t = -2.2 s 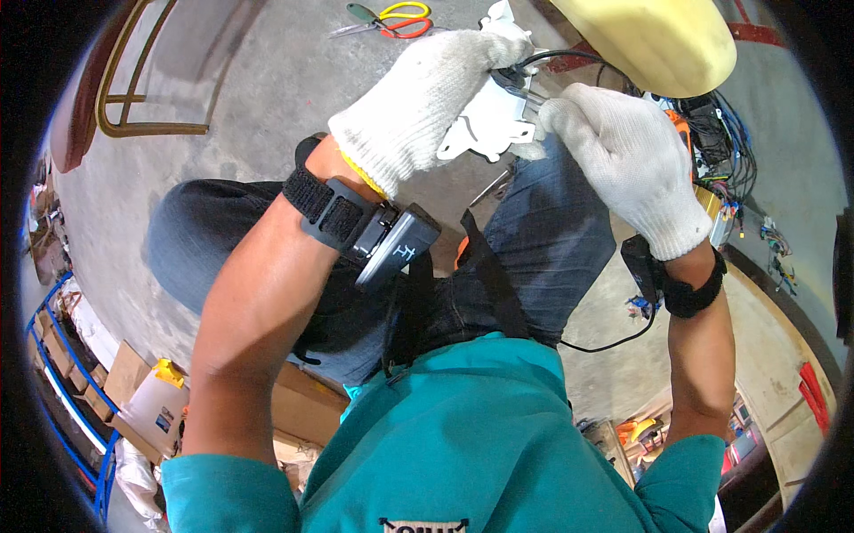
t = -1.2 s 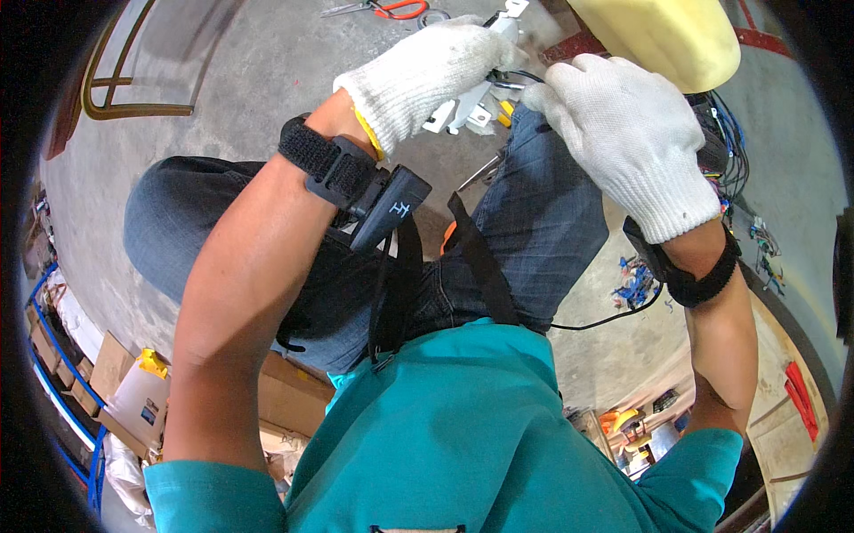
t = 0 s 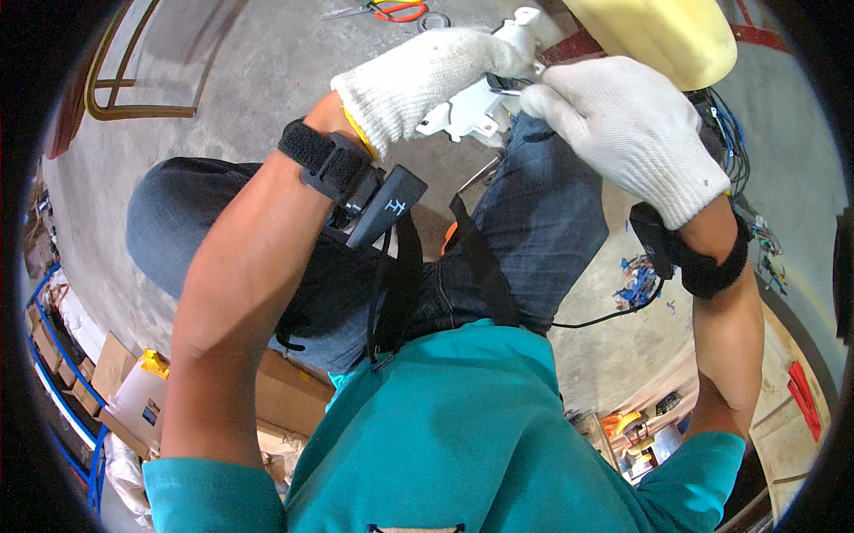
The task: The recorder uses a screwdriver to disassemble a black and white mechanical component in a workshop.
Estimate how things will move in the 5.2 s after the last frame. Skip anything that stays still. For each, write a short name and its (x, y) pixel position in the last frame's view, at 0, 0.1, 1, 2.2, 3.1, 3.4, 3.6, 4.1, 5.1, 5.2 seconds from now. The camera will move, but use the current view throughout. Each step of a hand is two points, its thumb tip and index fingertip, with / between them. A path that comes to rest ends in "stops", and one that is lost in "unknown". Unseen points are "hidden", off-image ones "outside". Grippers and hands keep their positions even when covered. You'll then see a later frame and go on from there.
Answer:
black and white component with cable: (480, 101) (479, 102) (477, 100) (476, 98) (473, 83) (488, 78) (484, 79) (484, 88) (482, 74) (486, 75)
thin metal screwdriver: (514, 92) (518, 102) (511, 89) (506, 88) (521, 73) (526, 67) (521, 69) (514, 77) (519, 63) (518, 64)
left hand: (515, 62)/(515, 84) (520, 66)/(518, 87) (523, 71)/(518, 84) (520, 62)/(521, 80) (505, 41)/(511, 57) (514, 19)/(531, 44) (509, 11)/(529, 39) (513, 31)/(525, 51) (501, 5)/(522, 29) (505, 7)/(524, 32)
right hand: (537, 99)/(561, 95) (544, 105)/(563, 101) (534, 97)/(553, 93) (531, 98)/(543, 106) (530, 92)/(517, 85) (547, 77)/(545, 89) (540, 81)/(542, 92) (531, 90)/(539, 100) (533, 78)/(526, 97) (531, 79)/(524, 91)

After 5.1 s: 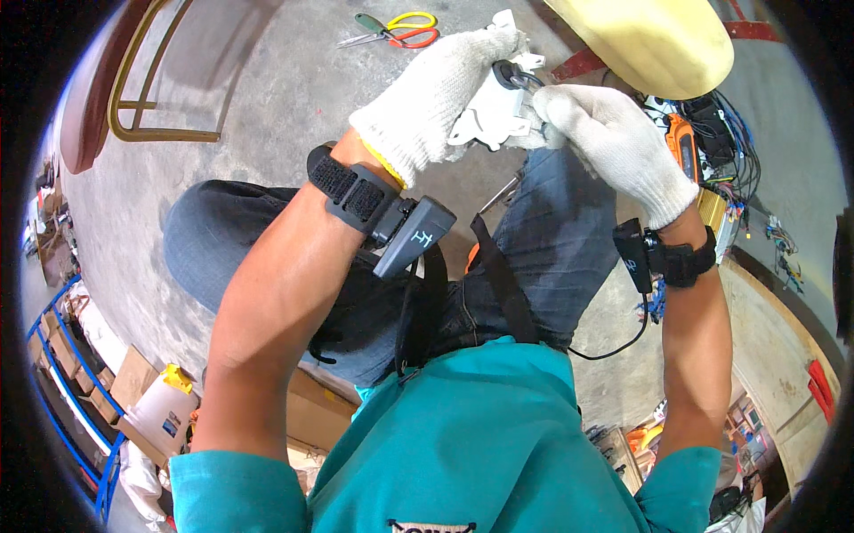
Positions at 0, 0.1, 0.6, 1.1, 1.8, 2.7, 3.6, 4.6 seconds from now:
black and white component with cable: (496, 101) (500, 102) (496, 119) (486, 105) (485, 92) (480, 97) (481, 92) (480, 80)
thin metal screwdriver: (530, 89) (529, 90) (521, 103) (523, 96) (526, 86) (505, 83) (525, 83) (507, 67)
left hand: (509, 33)/(530, 56) (513, 35)/(532, 59) (516, 56)/(530, 75) (512, 51)/(527, 64) (480, 29)/(512, 45) (497, 63)/(514, 62) (483, 36)/(520, 55) (479, 41)/(509, 60)
right hand: (543, 103)/(538, 120) (542, 105)/(537, 115) (537, 116)/(540, 128) (530, 103)/(530, 110) (547, 105)/(563, 118) (544, 114)/(537, 99) (549, 109)/(552, 113) (536, 107)/(540, 92)

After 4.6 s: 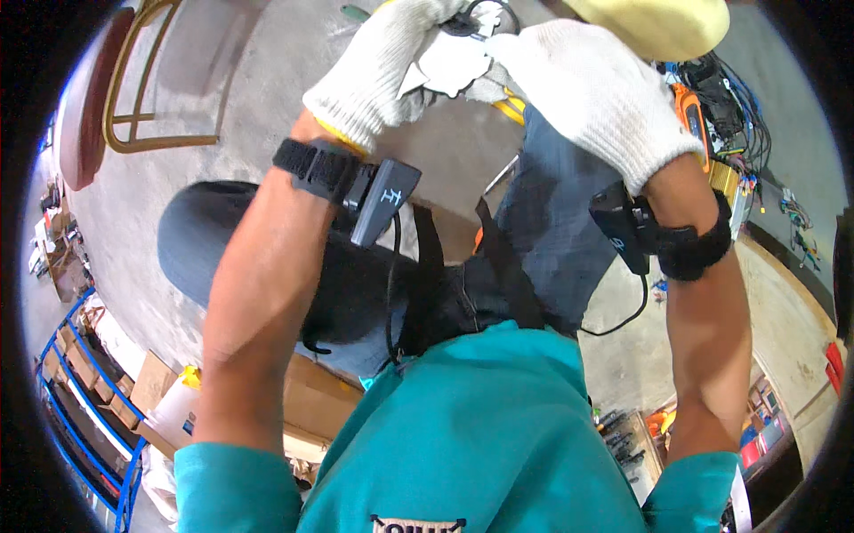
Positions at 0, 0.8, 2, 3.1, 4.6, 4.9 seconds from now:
black and white component with cable: (456, 56) (445, 62) (455, 65) (451, 45) (522, 37) (518, 37)
thin metal screwdriver: (480, 39) (491, 45) (498, 52) (563, 39) (629, 37) (593, 50)
left hand: (449, 16)/(484, 32) outside/(480, 19) outside/(496, 26) outside/(478, 25) (516, 97)/(500, 35) (517, 99)/(505, 32)
right hand: (515, 77)/(520, 62) (534, 99)/(504, 69) (544, 103)/(514, 72) (539, 84)/(521, 66) (554, 53)/(560, 11) (542, 55)/(565, 17)

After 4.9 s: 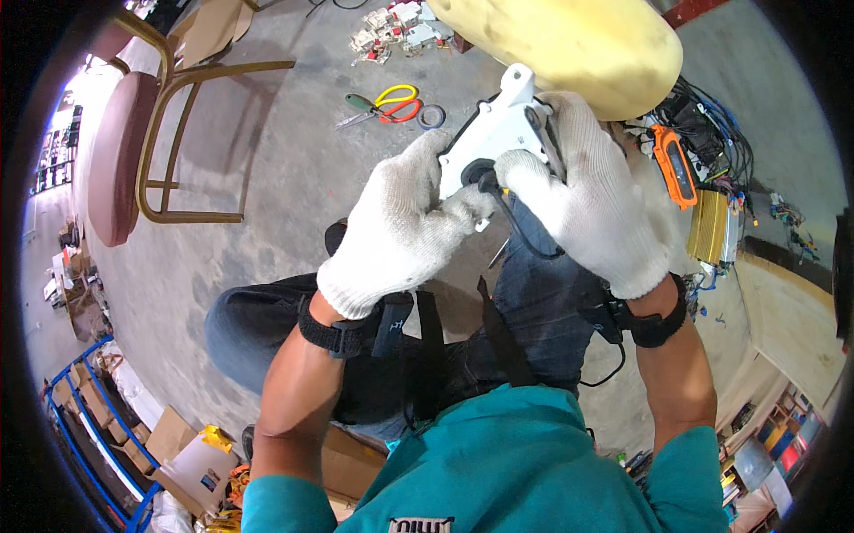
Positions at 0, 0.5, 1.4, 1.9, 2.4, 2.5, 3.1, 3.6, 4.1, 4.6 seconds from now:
black and white component with cable: (492, 144) (470, 128) (474, 129) (466, 116) (458, 122) (460, 121) (472, 129) (457, 122) (465, 134) (452, 124)
thin metal screwdriver: (552, 144) (561, 131) (501, 160) (506, 108) (517, 152) (510, 139) (503, 120) (551, 133) (503, 158) (523, 102)
left hand: (495, 199)/(483, 139) (481, 190)/(462, 114) (465, 197)/(454, 122) (454, 187)/(444, 105) (475, 186)/(455, 116) (479, 186)/(458, 117) (480, 199)/(461, 122) (472, 181)/(460, 114) (484, 202)/(484, 139) (475, 189)/(458, 129)
right hand: (511, 159)/(528, 117) (513, 153)/(517, 148) (502, 167)/(504, 151) (474, 150)/(482, 158) (489, 155)/(499, 133) (485, 157)/(501, 136) (489, 153)/(502, 153) (499, 140)/(504, 129) (503, 165)/(491, 139) (471, 147)/(470, 142)

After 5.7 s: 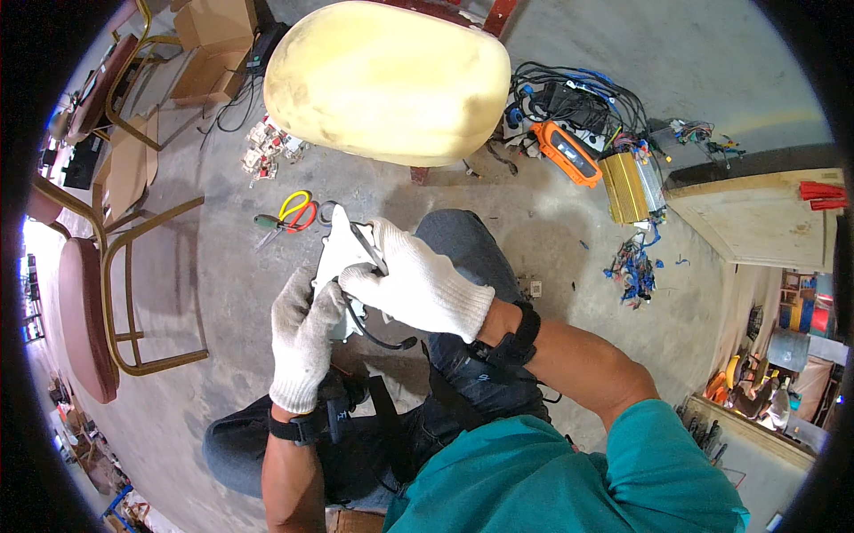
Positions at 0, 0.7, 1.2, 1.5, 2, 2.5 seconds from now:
black and white component with cable: (342, 257) (328, 258) (359, 261) (364, 259) stops
thin metal screwdriver: (368, 248) (364, 255) (387, 237) (402, 225) (412, 228) (411, 224)
left hand: (336, 289)/(337, 269) (349, 297)/(334, 266) (388, 298)/(360, 261) (382, 292)/(355, 265) (394, 293)/(375, 261) (389, 294)/(369, 271)
right hand: (345, 278)/(349, 246) (344, 270)/(355, 266) (362, 258)/(360, 251) (360, 254)/(364, 252) (373, 258)/(378, 256) (372, 253)/(376, 252)

